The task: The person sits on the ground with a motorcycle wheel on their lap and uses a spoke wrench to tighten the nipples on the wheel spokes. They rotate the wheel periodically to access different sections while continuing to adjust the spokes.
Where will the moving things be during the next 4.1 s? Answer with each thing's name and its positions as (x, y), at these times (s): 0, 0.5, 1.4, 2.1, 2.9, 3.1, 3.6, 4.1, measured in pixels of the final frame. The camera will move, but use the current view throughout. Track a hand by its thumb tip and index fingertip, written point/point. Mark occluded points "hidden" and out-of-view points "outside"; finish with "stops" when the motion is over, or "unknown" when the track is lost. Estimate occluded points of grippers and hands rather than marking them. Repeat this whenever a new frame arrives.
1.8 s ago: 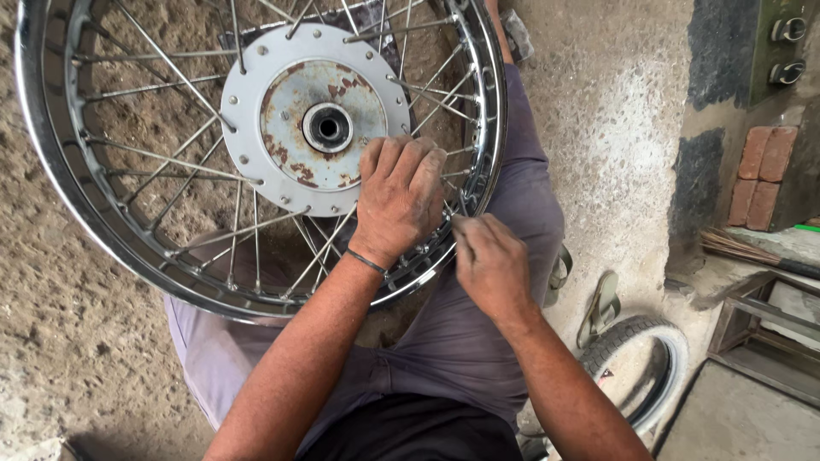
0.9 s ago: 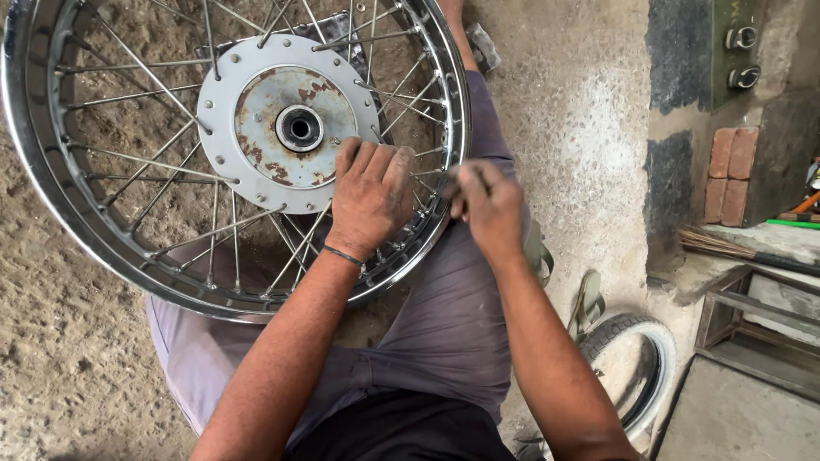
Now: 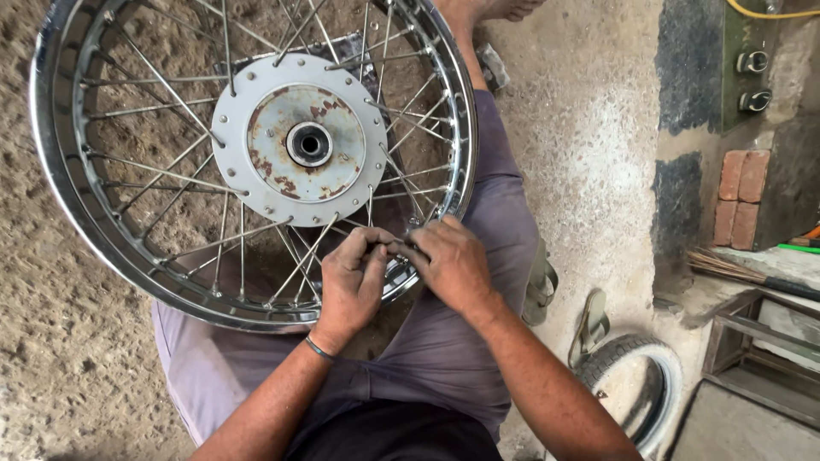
chrome spoked motorcycle wheel: (299, 141) (302, 142) (296, 140) (293, 143) (285, 144) stops
small metal spoke wrench: (413, 243) (459, 202) (452, 194) (425, 240) (411, 242) (406, 243) (403, 249) (443, 171)
left hand: (381, 245)/(388, 238) (380, 245)/(388, 240) (374, 243)/(382, 238) (373, 243)/(381, 238) (364, 243)/(371, 236) stops
right hand: (403, 247)/(414, 233) (466, 201)/(460, 199) (468, 191)/(458, 193) (407, 235)/(416, 227) (395, 249)/(403, 232) (388, 251)/(400, 236) (390, 256)/(402, 240) (444, 160)/(436, 169)

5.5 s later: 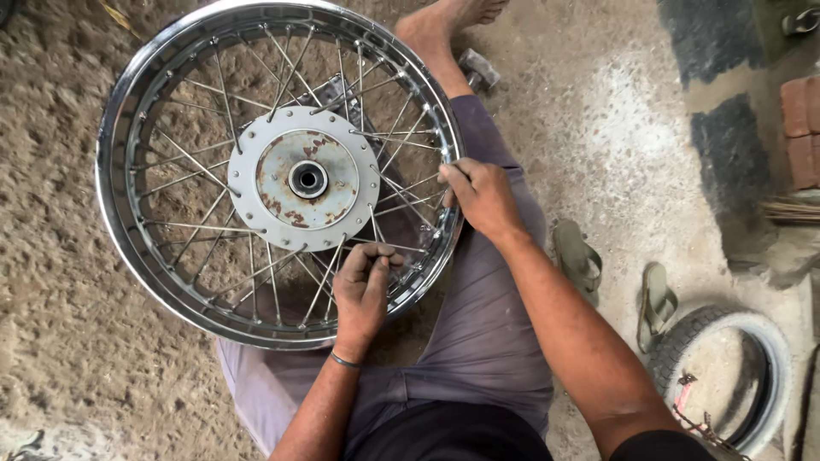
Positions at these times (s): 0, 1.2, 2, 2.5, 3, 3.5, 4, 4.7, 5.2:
small metal spoke wrench: (450, 178) (426, 255) (459, 211) (431, 262) (432, 260) (424, 265) (459, 197) (467, 222) (432, 267)
right hand: (447, 164)/(445, 175) (413, 265)/(420, 242) (462, 206)/(453, 207) (417, 269)/(424, 246) (419, 271)/(424, 249) (413, 274)/(422, 258) (448, 195)/(443, 191) (454, 219)/(459, 216) (418, 273)/(425, 261)

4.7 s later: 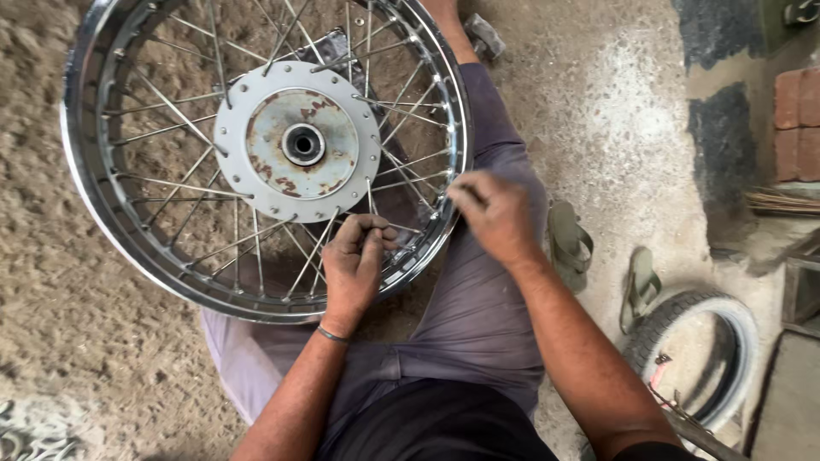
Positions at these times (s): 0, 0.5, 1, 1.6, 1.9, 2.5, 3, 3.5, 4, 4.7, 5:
chrome spoked motorcycle wheel: (296, 142) (297, 148) (292, 147) (296, 141) (295, 142) (292, 146) (308, 123) (306, 133) (299, 134) (281, 134) (293, 128)
small metal spoke wrench: (466, 192) (427, 239) (445, 205) (420, 244) (417, 242) (456, 186) (494, 189) (485, 190) (485, 189) (484, 189) (512, 204)
left hand: (376, 233)/(384, 227) (374, 233)/(382, 227) (372, 237)/(379, 231) (426, 272)/(412, 250) (420, 287)/(407, 254) (409, 280)/(399, 256) (429, 202)/(430, 190) (433, 202)/(428, 192) (420, 179)/(423, 182) (418, 182)/(421, 178) (413, 181)/(419, 173)
right hand: (453, 189)/(459, 186) (412, 243)/(420, 231) (431, 211)/(433, 202) (417, 242)/(422, 233) (407, 245)/(414, 236) (475, 158)/(469, 169) (480, 184)/(481, 177) (472, 185)/(467, 182) (473, 186)/(468, 180) (469, 186)/(465, 182) (512, 185)/(505, 180)

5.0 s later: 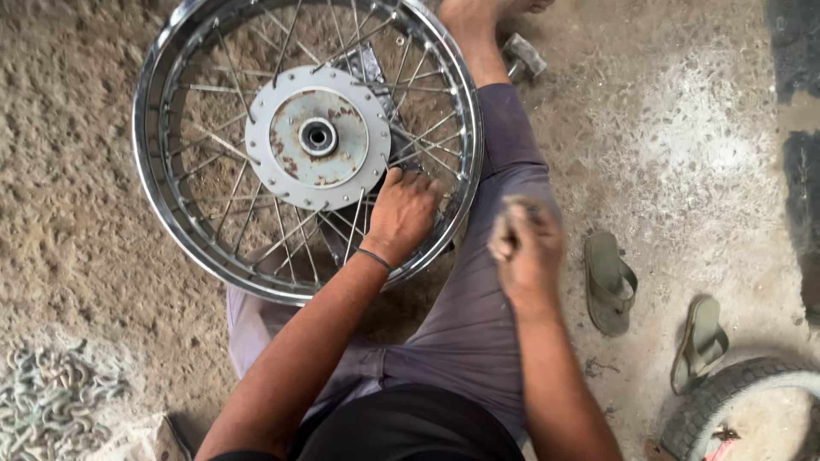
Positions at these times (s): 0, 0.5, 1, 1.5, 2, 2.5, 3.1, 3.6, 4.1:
chrome spoked motorcycle wheel: (316, 137) (313, 148) (320, 134) (312, 145) (319, 141) (317, 139) (310, 146) (305, 144) (315, 154)
small metal spoke wrench: (515, 228) (548, 221) (558, 222) (558, 225) (561, 224) (561, 216) (557, 221) stops
left hand: (426, 195)/(435, 189) (434, 196)/(439, 194) (367, 170)/(370, 162) (444, 201)/(444, 190) (430, 204)/(434, 196) (432, 217)/(443, 199) (443, 181)/(448, 168) (453, 165)/(445, 168) (455, 189)/(447, 183)
right hand: (517, 208)/(511, 203) (526, 216)/(525, 211) (547, 216)/(541, 210) stops

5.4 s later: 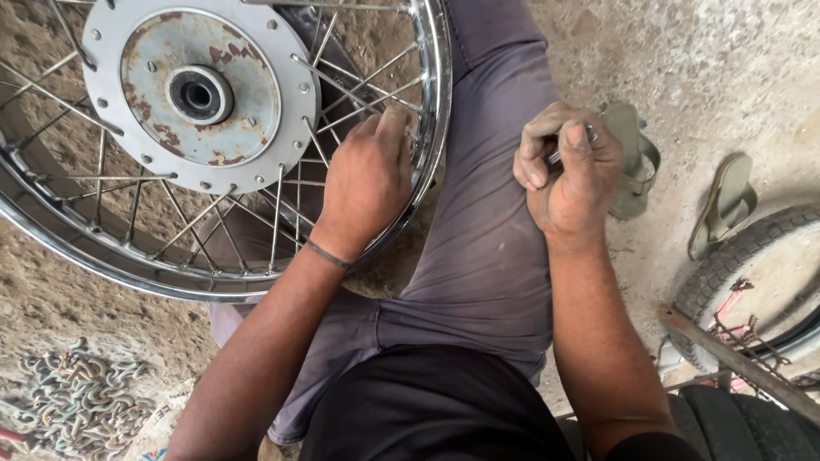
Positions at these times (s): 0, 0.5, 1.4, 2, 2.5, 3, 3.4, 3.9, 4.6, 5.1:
chrome spoked motorcycle wheel: (199, 90) (191, 86) (199, 91) (197, 87) (197, 92) (195, 96) (203, 98) (197, 92) (201, 85) (221, 72)
small metal spoke wrench: (579, 138) (569, 142) (568, 139) (574, 137) (575, 140) (570, 144) (566, 145) (575, 140) (569, 142) (541, 179)
left hand: (404, 137)/(401, 112) (393, 182)/(381, 156) (392, 163)/(390, 147) (400, 147)/(391, 137) (383, 184)/(383, 161) (396, 155)/(400, 165) (405, 150)/(405, 161) (395, 161)/(394, 137) (413, 137)/(406, 125) (407, 137)/(398, 108)
right hand: (578, 132)/(537, 140) (561, 134)/(531, 130) (551, 140)/(530, 131) (560, 138)/(536, 136) (560, 135)/(539, 133) (562, 143)/(537, 140) (556, 144)/(532, 138) (562, 142)/(538, 137) (553, 146)/(529, 139) (518, 160)/(504, 153)

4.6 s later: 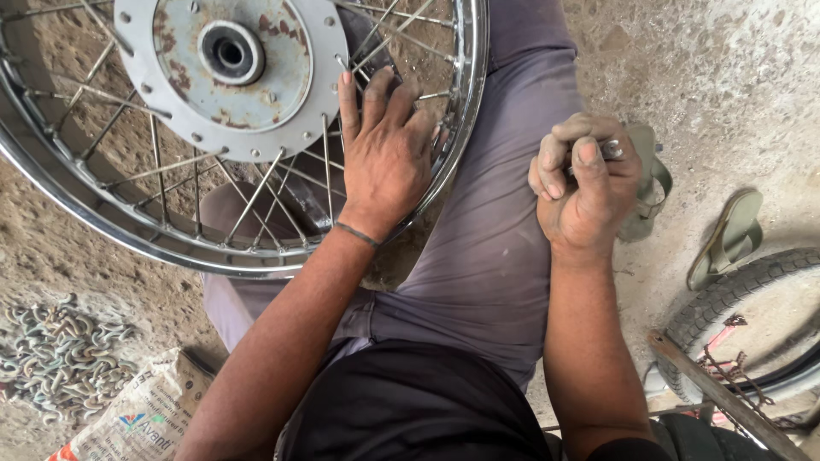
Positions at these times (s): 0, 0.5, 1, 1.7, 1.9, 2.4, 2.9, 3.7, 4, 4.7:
chrome spoked motorcycle wheel: (229, 53) (251, 41) (244, 44) (255, 38) (250, 43) (248, 39) (247, 38) (249, 21) (249, 23) (244, 13)
small metal spoke wrench: (605, 151) (569, 185) (476, 133) (461, 40) (473, 134) (473, 114) (483, 90) (446, 119) (505, 80) (491, 43)
left hand: (438, 131)/(432, 118) (433, 130)/(427, 99) (420, 128)/(422, 107) (424, 125)/(429, 108) (423, 125)/(425, 104) (422, 126)/(424, 108) (423, 124)/(426, 103) (423, 127)/(432, 94) (420, 124)/(425, 93) (443, 42)/(450, 26)
right hand: (589, 153)/(563, 144) (549, 163)/(533, 156) (484, 141)/(480, 127) (449, 45)/(463, 36) (486, 145)/(494, 146) (455, 92)/(457, 98) (495, 92)/(495, 90) (447, 144)/(443, 121) (480, 78)/(480, 75) (497, 48)/(499, 34)

